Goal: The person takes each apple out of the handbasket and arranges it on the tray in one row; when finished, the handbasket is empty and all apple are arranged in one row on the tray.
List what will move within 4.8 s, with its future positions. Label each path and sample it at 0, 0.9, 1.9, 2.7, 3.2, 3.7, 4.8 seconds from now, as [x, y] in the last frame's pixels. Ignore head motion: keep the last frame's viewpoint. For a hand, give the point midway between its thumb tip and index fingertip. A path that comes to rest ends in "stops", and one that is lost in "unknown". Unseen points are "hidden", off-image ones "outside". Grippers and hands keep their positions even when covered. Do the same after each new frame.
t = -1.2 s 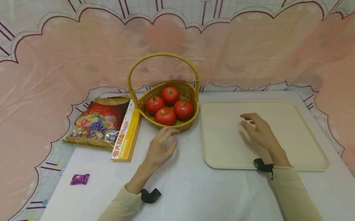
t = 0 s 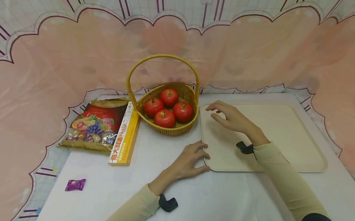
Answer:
right hand: [205, 113] [187, 112] [177, 114] [172, 116] [172, 116] [172, 115] [178, 112]

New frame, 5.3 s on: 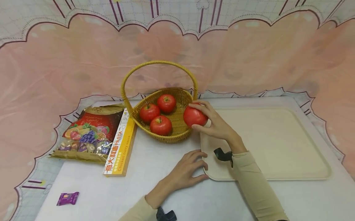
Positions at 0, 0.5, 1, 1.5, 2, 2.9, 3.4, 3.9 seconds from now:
red apple: [195, 117] [202, 117] [209, 116] [212, 116] [213, 117] stops
right hand: [187, 117] [193, 118] [198, 117] [201, 117] [204, 118] stops

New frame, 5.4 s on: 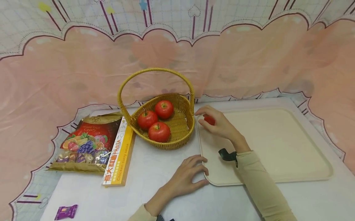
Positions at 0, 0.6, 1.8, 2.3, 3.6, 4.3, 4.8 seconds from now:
red apple: [159, 133] [159, 133] [159, 133] [158, 133] [160, 132] [163, 128] [168, 124]
right hand: [194, 119] [176, 127] [154, 132] [150, 135] [152, 135] [154, 130] [158, 126]

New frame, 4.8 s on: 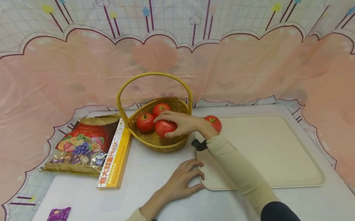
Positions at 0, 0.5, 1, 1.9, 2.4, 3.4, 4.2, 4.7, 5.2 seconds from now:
red apple: [166, 128] [172, 126] [178, 126] [188, 126] [195, 124] [208, 120] [219, 118] [222, 119] [227, 117]
left hand: [200, 183] [200, 183] [200, 183] [201, 185] [204, 188] [210, 188] stops
right hand: [156, 129] [162, 128] [167, 127] [180, 127] [187, 124] [199, 118] [209, 117] [213, 117] [217, 116]

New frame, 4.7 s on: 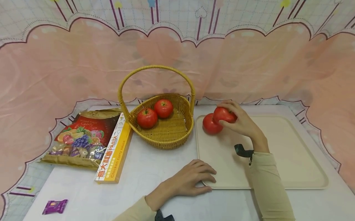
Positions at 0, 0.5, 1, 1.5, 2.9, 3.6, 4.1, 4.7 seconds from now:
red apple: [225, 116] [230, 115] [232, 116] [233, 117] [232, 122] stops
right hand: [215, 115] [220, 114] [222, 114] [223, 115] [223, 118] [222, 113] [217, 113] [195, 117]

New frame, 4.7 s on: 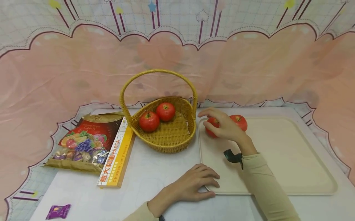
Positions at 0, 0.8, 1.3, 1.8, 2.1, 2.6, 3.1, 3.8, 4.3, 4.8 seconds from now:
right hand: [197, 121] [177, 127] [172, 124] [166, 118] [164, 117] [159, 112] [157, 111] [155, 113] [156, 118] [157, 117]

